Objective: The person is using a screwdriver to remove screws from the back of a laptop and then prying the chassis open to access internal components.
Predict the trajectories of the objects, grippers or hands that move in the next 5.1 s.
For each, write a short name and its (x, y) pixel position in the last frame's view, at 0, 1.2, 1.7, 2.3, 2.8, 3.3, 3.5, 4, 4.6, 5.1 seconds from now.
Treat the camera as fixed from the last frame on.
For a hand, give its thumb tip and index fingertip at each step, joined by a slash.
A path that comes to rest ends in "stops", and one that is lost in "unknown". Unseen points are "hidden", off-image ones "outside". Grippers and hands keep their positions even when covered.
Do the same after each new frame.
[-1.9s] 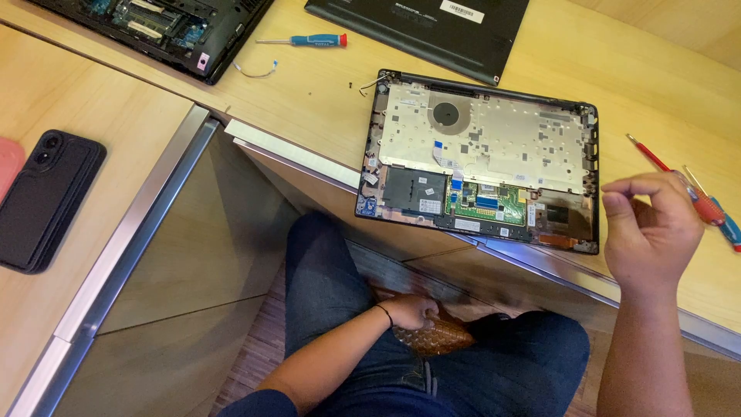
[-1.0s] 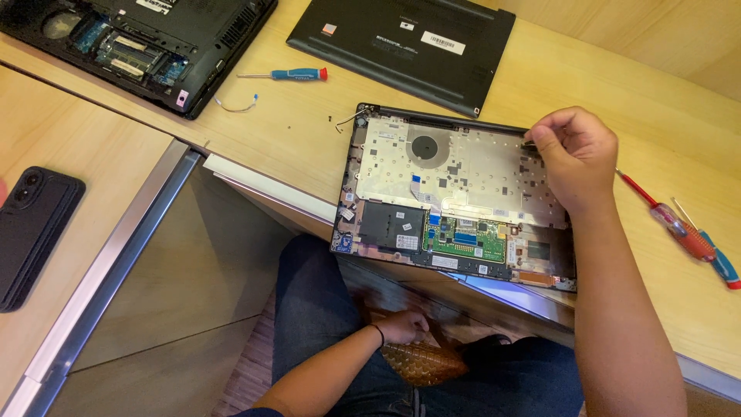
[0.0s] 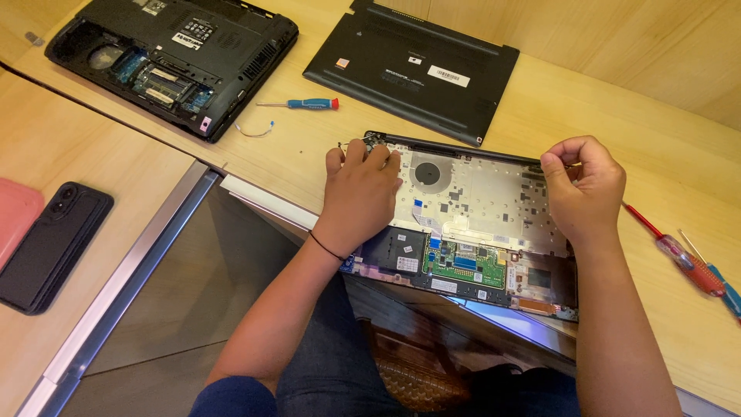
black laptop bottom cover: (412, 72) (412, 72) (412, 72) (412, 72) (412, 72) (412, 72) (412, 72) (412, 72) (432, 63) (510, 125)
left hand: (394, 182)/(392, 157) (506, 172)/(529, 150) (545, 172)/(551, 163) (319, 125)/(318, 131) (287, 139)/(297, 134) (343, 175)/(348, 139) (324, 164)/(324, 132) (318, 62)/(316, 51) (330, 37)/(336, 17) (362, 110)/(359, 53)
right hand: (548, 156)/(549, 159) (544, 161)/(573, 135) (546, 166)/(574, 136) (550, 157)/(543, 149) (542, 163)/(533, 157) (541, 164)/(532, 158) (541, 164)/(532, 158) (536, 166)/(531, 155) (496, 182)/(502, 135) (638, 175)/(667, 122)

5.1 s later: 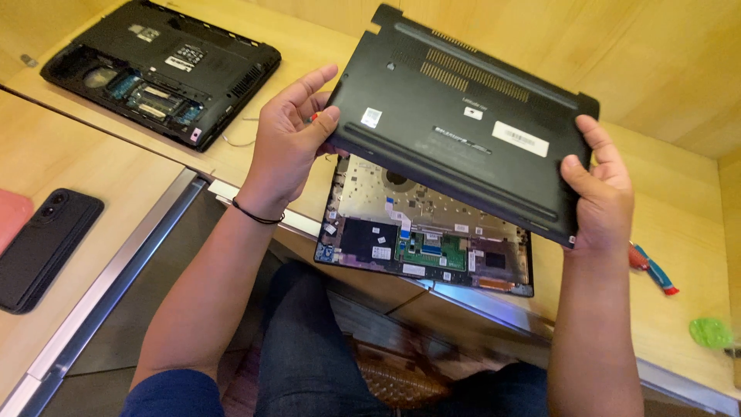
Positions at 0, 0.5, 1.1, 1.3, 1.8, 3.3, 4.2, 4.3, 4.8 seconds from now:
black laptop bottom cover: (461, 125) (508, 189) (450, 212) (448, 214) (449, 214) (448, 212) (428, 216) stops
left hand: (339, 112)/(335, 68) (337, 178)/(341, 166) (327, 170)/(324, 139) (329, 175)/(343, 164) (323, 178)/(340, 165) (323, 185)/(335, 164) (338, 187)/(340, 179) (335, 188)/(339, 179) (343, 200)/(338, 182)
right hand: (562, 161)/(582, 120) (600, 228)/(611, 188) (533, 230)/(549, 188) (530, 228)/(543, 188) (534, 225)/(544, 193) (532, 225)/(551, 191) (520, 229)/(525, 206) (517, 231)/(521, 210) (512, 231)/(516, 206)

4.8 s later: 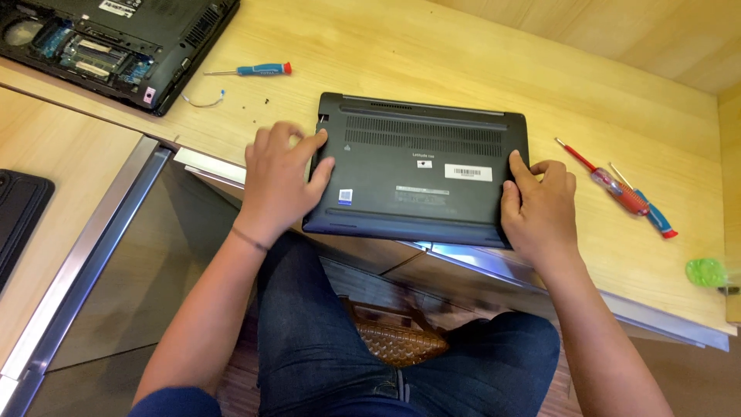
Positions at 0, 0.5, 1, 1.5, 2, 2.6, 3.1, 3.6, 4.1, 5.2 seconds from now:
black laptop chassis with silver interior: (419, 171) (419, 168) (436, 183) (440, 183) (436, 178) (440, 171) (433, 177) (426, 203) (423, 213) (396, 320)
black laptop bottom cover: (419, 170) (420, 167) (439, 181) (445, 181) (435, 174) (436, 167) (430, 173) (422, 198) (420, 210) (395, 319)
left hand: (329, 162)/(321, 143) (320, 208)/(302, 168) (331, 240)/(322, 188) (354, 236)/(363, 229) (338, 218)/(356, 216) (347, 202)/(351, 201) (334, 201)/(350, 200) (309, 191)/(318, 200) (305, 239)/(308, 236) (283, 277)/(302, 254)
right hand: (512, 185)/(516, 158) (467, 250)/(484, 219) (379, 246)/(361, 240) (374, 241)/(365, 237) (526, 231)/(521, 219) (539, 221)/(554, 209) (547, 216)/(542, 218) (508, 282)/(536, 282) (519, 312)/(528, 293) (536, 334)/(520, 300)

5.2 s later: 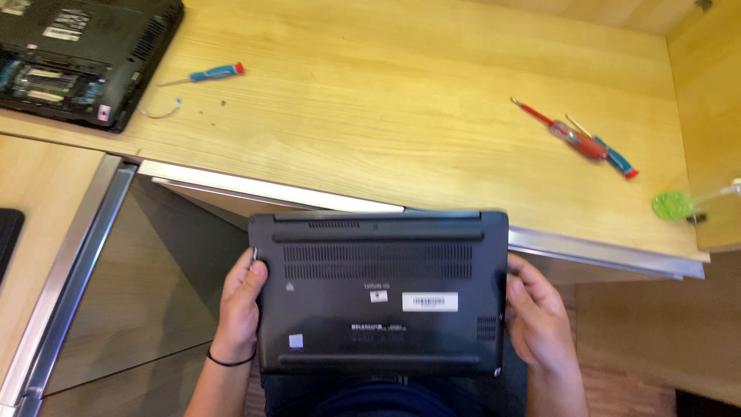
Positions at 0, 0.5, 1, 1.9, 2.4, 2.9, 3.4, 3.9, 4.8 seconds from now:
black laptop chassis with silver interior: (379, 293) (394, 329) (398, 333) (407, 330) (405, 213) (390, 155) (389, 133) (393, 138) (393, 138)
black laptop bottom cover: (379, 293) (394, 332) (398, 337) (407, 333) (405, 213) (390, 155) (389, 133) (393, 138) (393, 138)
red screwdriver with clear neck: (563, 131) (563, 131) (563, 131) (563, 131) (563, 131) (563, 129) (603, 171) (574, 197) (544, 205)
left hand: (261, 267)/(278, 244) (293, 277)/(307, 272) (302, 291)/(306, 295) (307, 324)/(311, 315) (301, 180)/(314, 185) (298, 119)/(301, 133) (301, 94)/(293, 86) (314, 130)/(300, 97) (393, 159)/(401, 137)
right hand: (511, 285)/(495, 256) (507, 290)/(498, 290) (508, 305)/(495, 293) (498, 345)/(497, 318) (526, 205)/(527, 229) (567, 142)/(577, 125) (632, 163)/(615, 158) (619, 183)/(573, 188) (543, 196)/(585, 200)

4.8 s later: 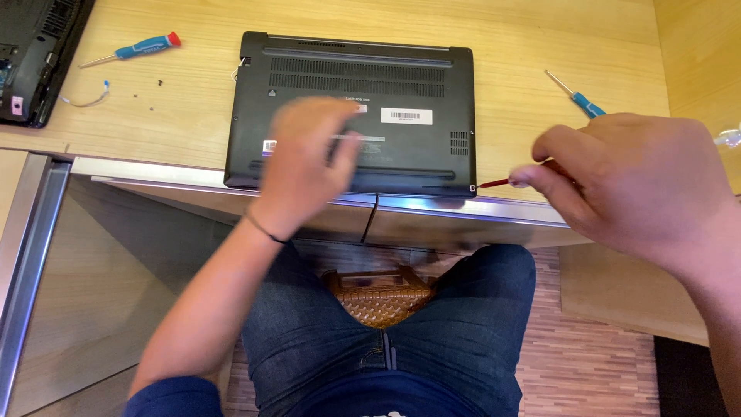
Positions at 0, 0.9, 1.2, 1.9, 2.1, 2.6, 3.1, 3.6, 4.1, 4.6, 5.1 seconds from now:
red screwdriver with clear neck: (523, 178) (528, 174) (524, 183) (530, 170) (530, 180) (523, 172) (525, 175) (540, 177) (575, 139) (563, 126) (556, 121)
left hand: (355, 138)/(362, 111) (539, 200)/(532, 175) (518, 174)/(536, 164) (527, 183)/(524, 177) (533, 178)/(535, 158) (531, 206)/(534, 167) (534, 203)/(531, 177) (513, 182)/(542, 165) (452, 183)/(461, 179) (453, 182)/(443, 184) (457, 161)/(471, 128)
right hand: (522, 168)/(567, 169) (532, 161)/(589, 180) (555, 179)/(548, 175) (530, 182)/(518, 142) (548, 179)/(529, 176) (552, 178)/(533, 155) (511, 176)/(552, 181) (514, 192)/(542, 163) (591, 126)/(597, 131) (587, 133)/(584, 124) (583, 130)/(577, 117)

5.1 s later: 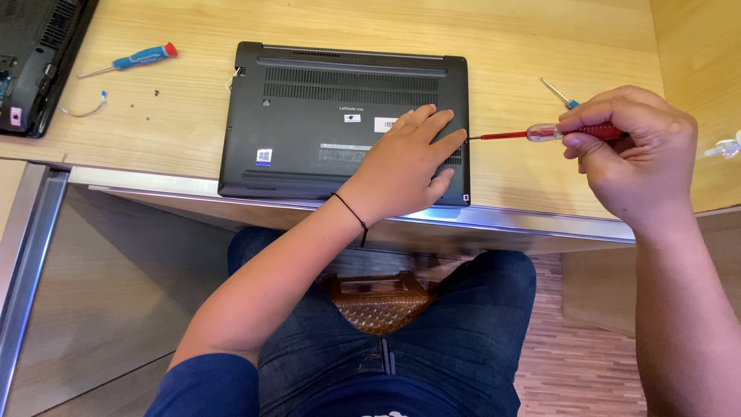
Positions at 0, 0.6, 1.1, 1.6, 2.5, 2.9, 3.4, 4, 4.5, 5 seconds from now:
red screwdriver with clear neck: (545, 133) (512, 106) (487, 83) (495, 92) (524, 95) (514, 115) (503, 117) (505, 111) (530, 94) (395, 69)
left hand: (448, 171)/(462, 139) (493, 134)/(499, 89) (505, 110)/(507, 74) (502, 102)/(505, 79) (517, 131)/(504, 25) (521, 138)/(511, 29) (519, 141)/(523, 51) (496, 125)/(508, 48) (314, 211)/(312, 154) (359, 180)/(337, 118)
right hand: (573, 142)/(566, 129) (513, 73)/(536, 78) (470, 75)/(510, 70) (494, 87)/(506, 68) (494, 102)/(526, 94) (524, 117)/(508, 117) (522, 100)/(520, 110) (526, 111)/(511, 110) (539, 95)/(538, 70) (430, 41)/(429, 10)

